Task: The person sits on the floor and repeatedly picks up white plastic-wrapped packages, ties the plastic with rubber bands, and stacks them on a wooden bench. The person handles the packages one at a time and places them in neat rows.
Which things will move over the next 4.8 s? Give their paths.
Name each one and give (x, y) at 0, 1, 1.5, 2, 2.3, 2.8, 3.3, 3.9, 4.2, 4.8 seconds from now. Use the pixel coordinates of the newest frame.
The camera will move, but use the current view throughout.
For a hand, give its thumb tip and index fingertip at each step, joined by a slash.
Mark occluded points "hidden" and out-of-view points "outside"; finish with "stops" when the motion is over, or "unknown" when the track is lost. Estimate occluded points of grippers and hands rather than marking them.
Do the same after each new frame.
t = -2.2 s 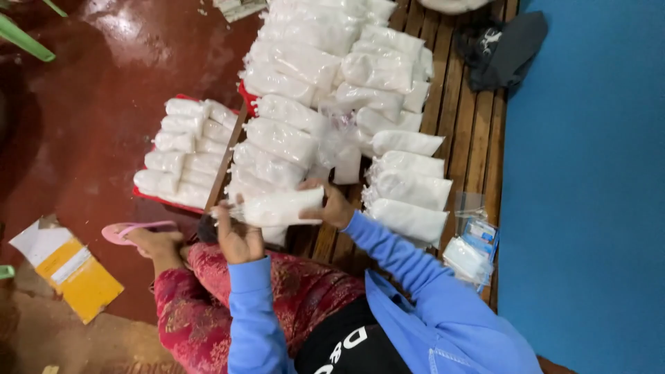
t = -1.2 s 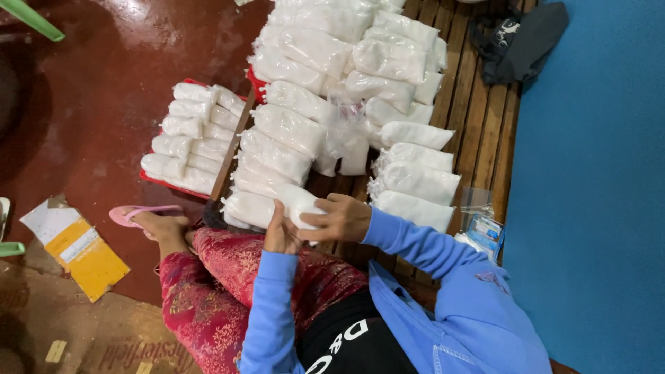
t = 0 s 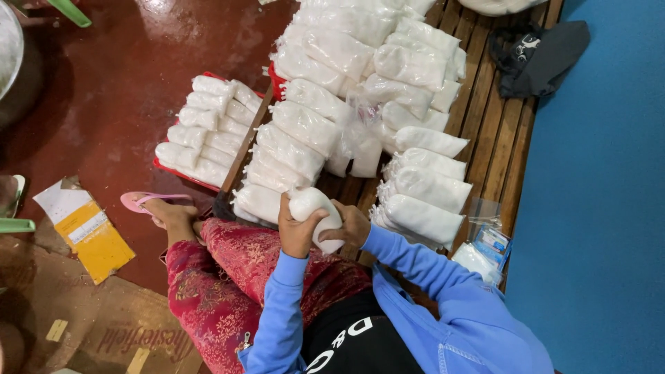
white plastic-wrapped package: (316, 217) (303, 212) (306, 211) (296, 217) (299, 210) (309, 217) (318, 214) (329, 211) (416, 119) (420, 134)
left hand: (331, 211)/(305, 191) (273, 198)/(260, 194) (293, 198)/(270, 192) (287, 196)/(285, 190) (315, 204)/(292, 186) (284, 201)/(271, 194) (276, 206)/(280, 198) (327, 220)/(302, 196) (315, 222)/(310, 209) (303, 219)/(301, 213)
right hand: (314, 239)/(318, 215) (329, 221)/(324, 200) (319, 216)/(327, 202) (317, 246)/(304, 228) (309, 238)/(321, 189) (341, 211)/(340, 178) (336, 202)/(339, 194) (337, 217)/(342, 188) (426, 129)/(442, 126) (423, 124)/(428, 124)

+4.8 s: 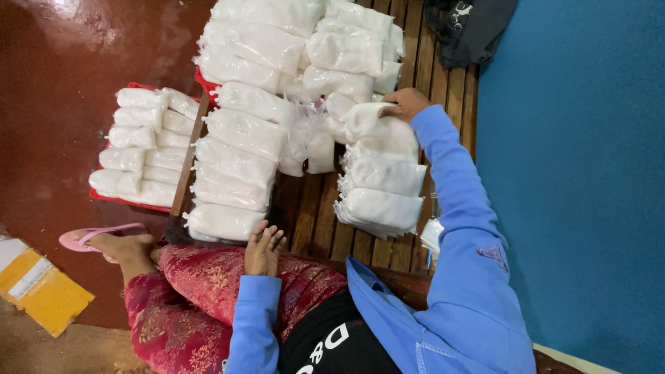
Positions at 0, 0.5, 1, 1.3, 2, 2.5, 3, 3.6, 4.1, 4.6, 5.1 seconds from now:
white plastic-wrapped package: (372, 119) (371, 116) (372, 117) (373, 117) (375, 120) (371, 119) (390, 23) outside (355, 21) (349, 16) (355, 11)
right hand: (373, 109)/(379, 107) (373, 138)/(382, 95) (349, 136)/(349, 104) (357, 126)/(370, 88) (357, 138)/(362, 101) (361, 141)/(371, 100) (384, 40)/(399, 7) (353, 15)/outside outside (321, 30)/(324, 0) (390, 22)/(395, 11)

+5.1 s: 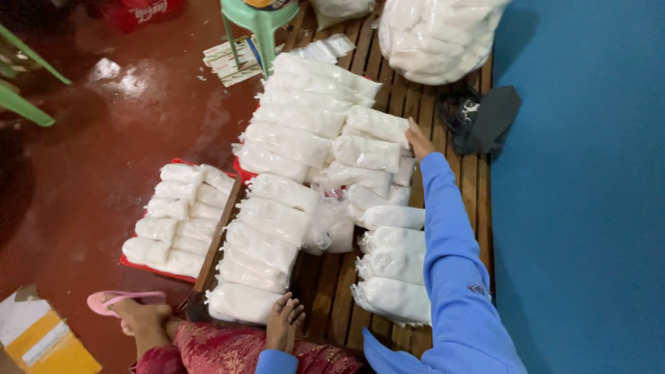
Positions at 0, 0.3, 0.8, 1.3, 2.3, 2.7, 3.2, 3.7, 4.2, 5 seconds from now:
white plastic-wrapped package: (315, 241) (315, 241) (315, 241) (315, 241) (315, 241) (316, 232) (316, 284) (314, 289) (310, 282) (272, 295)
left hand: (290, 298)/(290, 292) (296, 297)/(293, 290) (297, 293)/(293, 287) (298, 293)/(295, 284) (295, 293)/(291, 284) (300, 288)/(297, 279) (317, 281)/(314, 266) (312, 283)/(309, 286) (299, 285)/(302, 286) (236, 296)/(234, 274)
right hand: (406, 127)/(410, 116) (429, 140)/(426, 135) (395, 160)/(399, 144) (405, 188)/(402, 180) (323, 247)/(327, 211) (319, 224)/(326, 229) (318, 274)/(318, 274) (329, 293)/(326, 284) (326, 271)/(332, 267) (260, 291)/(267, 289)

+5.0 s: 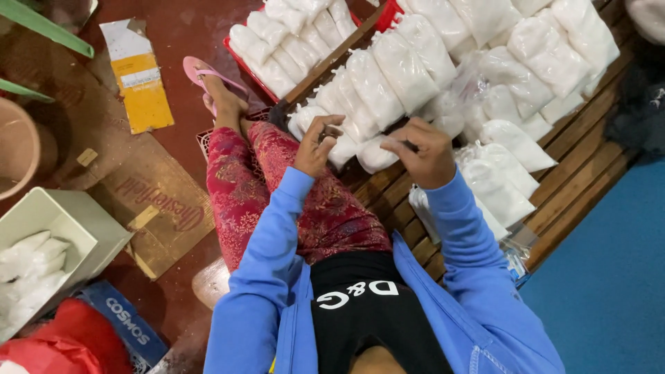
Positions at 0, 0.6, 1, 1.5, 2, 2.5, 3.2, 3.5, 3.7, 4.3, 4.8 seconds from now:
white plastic-wrapped package: (378, 154) (357, 133) (362, 123) (369, 122) (372, 121) (370, 127) (367, 125) (368, 123) (365, 126) (355, 134) (348, 141)
left hand: (337, 136)/(342, 115) (377, 136)/(366, 108) (374, 108)/(369, 117) (371, 105)/(371, 115) (371, 108)/(369, 119) (368, 108)/(371, 110) (357, 120)/(355, 117) (363, 116)/(361, 116) (370, 124)/(369, 121) (369, 124)/(370, 128) (360, 115)/(350, 112)
right hand: (378, 140)/(385, 143) (345, 105)/(353, 106) (360, 77)/(366, 77) (357, 118)/(359, 81) (375, 87)/(379, 90) (365, 96)/(368, 108) (372, 92)/(376, 98) (326, 97)/(332, 96) (321, 108)/(321, 103) (321, 103)/(314, 101) (342, 139)/(346, 121)

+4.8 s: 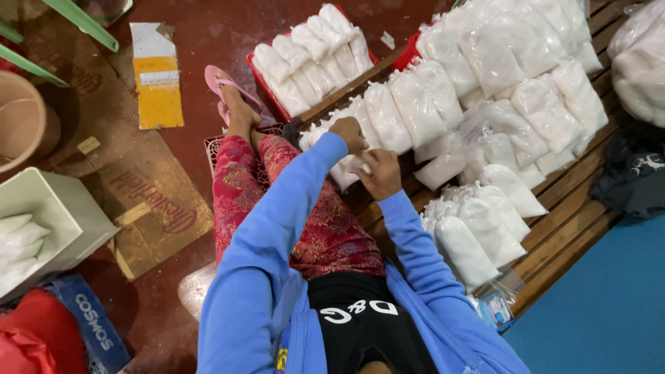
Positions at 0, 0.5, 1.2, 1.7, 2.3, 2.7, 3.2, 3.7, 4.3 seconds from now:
right hand: (351, 166)/(358, 150) (364, 152)/(362, 156) (371, 145)/(373, 148) (367, 151)/(370, 141) (367, 153)/(375, 143) (365, 151)/(377, 147) (370, 154)/(375, 147) (368, 146)/(366, 144) (370, 142)/(374, 144)

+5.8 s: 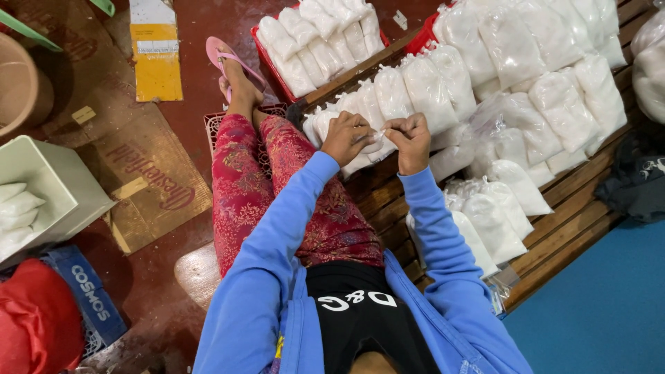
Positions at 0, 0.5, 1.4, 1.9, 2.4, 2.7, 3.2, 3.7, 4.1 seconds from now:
white plastic-wrapped package: (376, 149) (377, 147) (375, 139) (406, 155) (441, 186) (433, 181) (394, 163) (393, 169) (395, 182)
left hand: (375, 139)/(373, 137) (379, 140)/(377, 135) (391, 122)/(394, 113) (358, 104)/(363, 100) (383, 176)/(384, 173) (404, 171)/(421, 193) (406, 166)/(392, 131) (409, 162)/(392, 131) (416, 177)/(403, 142)
right hand: (384, 129)/(409, 128) (383, 140)/(397, 120) (353, 156)/(381, 120) (425, 179)/(445, 141) (425, 190)/(445, 169) (416, 194)/(425, 180) (394, 197)/(424, 160) (388, 200)/(400, 186) (385, 205)/(397, 182)

